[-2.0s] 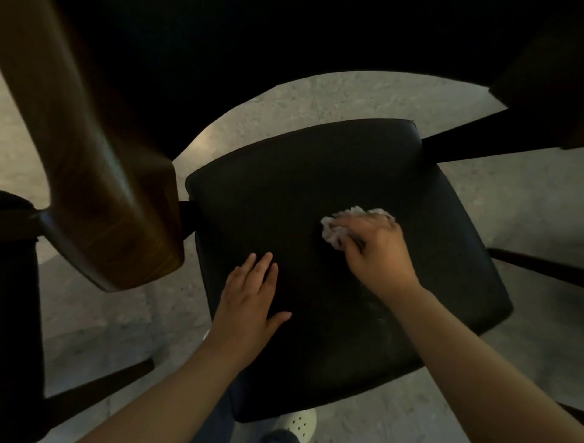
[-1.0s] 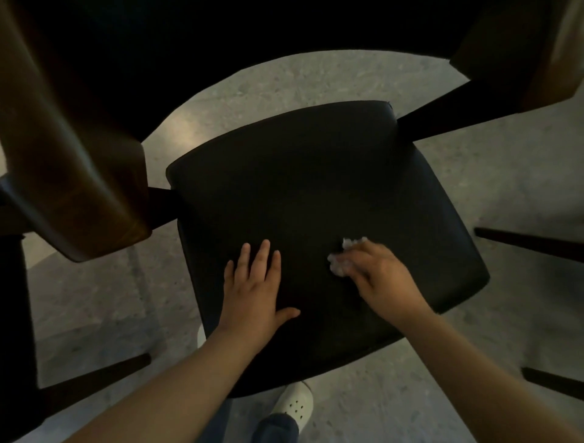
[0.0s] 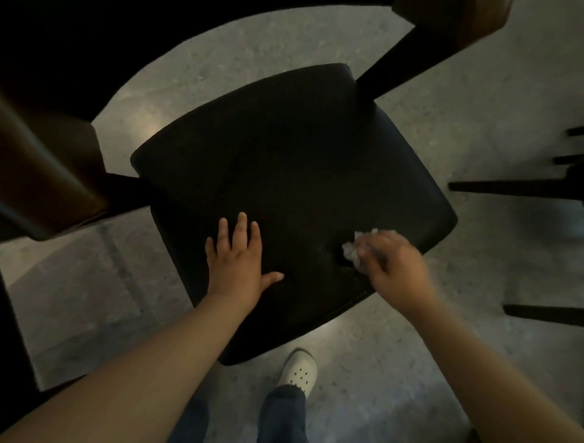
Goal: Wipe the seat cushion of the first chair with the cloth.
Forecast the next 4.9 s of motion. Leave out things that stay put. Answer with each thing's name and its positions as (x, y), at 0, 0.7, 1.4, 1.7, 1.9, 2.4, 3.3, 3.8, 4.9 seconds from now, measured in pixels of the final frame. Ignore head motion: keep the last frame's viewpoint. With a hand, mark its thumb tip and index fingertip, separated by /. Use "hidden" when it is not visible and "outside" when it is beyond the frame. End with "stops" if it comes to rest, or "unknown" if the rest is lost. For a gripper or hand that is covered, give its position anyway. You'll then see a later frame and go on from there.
crumpled gray cloth: (361, 248) (370, 269) (331, 289) (286, 167) (265, 154) (320, 338) (219, 217) (282, 321) (405, 308)
left hand: (282, 270)/(255, 218) (283, 270)/(256, 219) (270, 267)/(254, 217) (249, 271)/(234, 226) (235, 264)/(211, 224) (239, 295)/(224, 250) (195, 323)/(178, 278) (198, 314)/(186, 271) (291, 309)/(292, 255)
right hand: (360, 251)/(350, 246) (360, 275)/(355, 267) (317, 299)/(308, 297) (277, 174)/(268, 164) (251, 165)/(242, 150) (323, 337)/(309, 338) (212, 224)/(212, 201) (277, 350)/(265, 317) (413, 301)/(411, 293)

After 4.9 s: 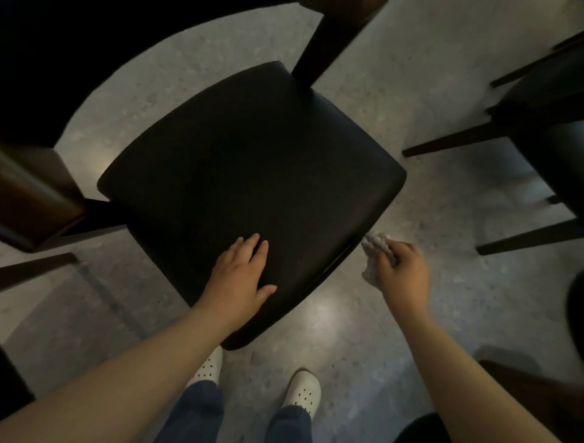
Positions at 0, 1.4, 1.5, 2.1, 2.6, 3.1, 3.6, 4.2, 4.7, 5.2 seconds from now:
crumpled gray cloth: (377, 256) (374, 213) (358, 235) (313, 278) (318, 277) (337, 260) (342, 264) (304, 291) (301, 212) (216, 291)
left hand: (277, 280)/(267, 234) (302, 258)/(295, 205) (303, 258)/(295, 204) (257, 288)/(253, 247) (248, 297)/(246, 253) (249, 299)/(246, 253) (245, 297)/(246, 254) (221, 313)/(225, 267) (201, 315)/(196, 273) (158, 334)/(152, 299)
right hand: (381, 247)/(379, 242) (378, 208)/(377, 199) (362, 231)/(360, 221) (314, 277)/(312, 264) (320, 278)/(318, 267) (339, 253)/(347, 243) (346, 258)/(352, 246) (299, 298)/(314, 272) (294, 222)/(301, 192) (206, 319)/(188, 298)

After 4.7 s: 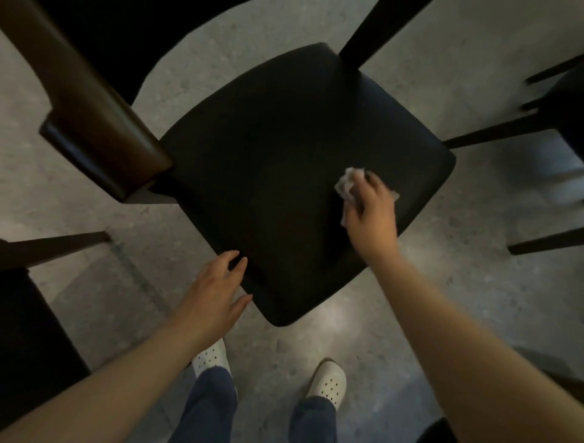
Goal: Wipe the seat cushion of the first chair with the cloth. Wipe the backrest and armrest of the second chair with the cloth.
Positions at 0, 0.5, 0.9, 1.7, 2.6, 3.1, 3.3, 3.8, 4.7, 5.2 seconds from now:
crumpled gray cloth: (356, 190) (272, 264) (280, 336) hidden hidden hidden hidden outside outside outside
left hand: (255, 287)/(249, 246) (212, 304)/(204, 270) (178, 344)/(172, 297) unknown
right hand: (348, 200)/(357, 171) (263, 291)/(245, 269) (287, 317)/(278, 299) unknown

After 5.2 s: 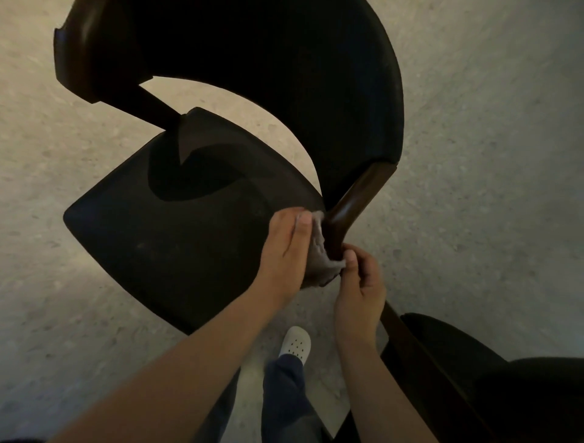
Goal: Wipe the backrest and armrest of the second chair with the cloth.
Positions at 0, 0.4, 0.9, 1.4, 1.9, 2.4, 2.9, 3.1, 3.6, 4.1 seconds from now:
crumpled gray cloth: (318, 251) (308, 253) (307, 251) (294, 250) (319, 228) (299, 214) (305, 224) (313, 204) (305, 206) (335, 168)
left hand: (311, 216)/(315, 214) (314, 234)/(310, 218) (301, 230)/(297, 213) (293, 236)/(299, 235) (320, 210)/(326, 218) (293, 199)/(303, 205) (311, 218)/(310, 226) (315, 192)/(313, 192) (311, 191)/(310, 200) (342, 151)/(334, 147)
right hand: (350, 254)/(342, 245) (350, 255)/(342, 245) (350, 256)/(342, 246) (351, 255)/(344, 245) (351, 255)/(342, 245) (349, 256)/(342, 245) (349, 255)/(343, 244) (350, 255)/(343, 245) (359, 250)/(345, 242) (372, 224)/(352, 220)

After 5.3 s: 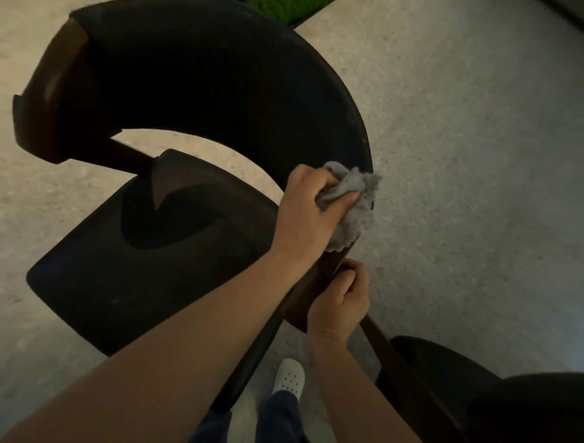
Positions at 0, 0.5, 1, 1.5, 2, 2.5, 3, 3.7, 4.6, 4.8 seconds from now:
crumpled gray cloth: (348, 203) (345, 182) (318, 203) (288, 231) (332, 186) (360, 178) (323, 186) (327, 189) (296, 203) (295, 216)
left hand: (354, 193)/(340, 188) (362, 183)/(344, 169) (325, 196)/(318, 195) (295, 221)/(289, 218) (338, 173)/(330, 164) (379, 175)/(358, 156) (330, 168)/(317, 160) (333, 179)/(321, 173) (304, 212)/(299, 204) (296, 217)/(297, 212)
right hand: (351, 272)/(331, 267) (351, 272)/(332, 265) (349, 272)/(330, 267) (353, 256)/(340, 253) (353, 239)/(354, 234) (350, 242)/(350, 237) stops

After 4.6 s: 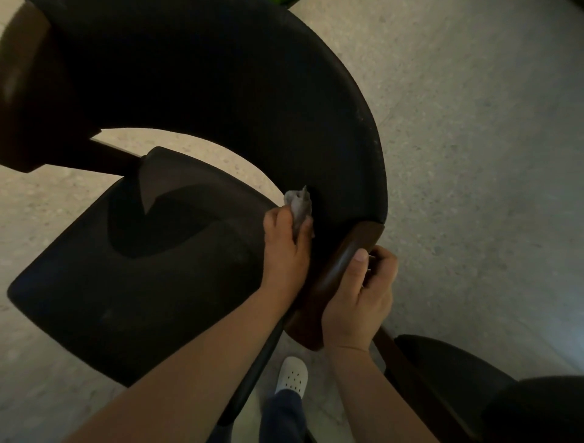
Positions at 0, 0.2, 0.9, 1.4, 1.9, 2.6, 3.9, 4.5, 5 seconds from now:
crumpled gray cloth: (298, 208) (296, 221) (388, 161) (316, 161) (337, 165) (283, 203) (363, 133) (331, 133) (313, 164)
left hand: (307, 218)/(302, 209) (298, 222)/(299, 217) (401, 174)/(382, 149) (327, 151)/(310, 154) (347, 159)/(333, 161) (286, 203)/(277, 205) (385, 120)/(358, 129) (355, 131)/(341, 131) (316, 165)/(319, 164)
right hand: (365, 257)/(362, 250) (364, 256)/(361, 250) (363, 255)/(361, 247) (362, 255)/(359, 247) (363, 255)/(359, 247) (362, 254)/(361, 247) (394, 207)/(376, 209) stops

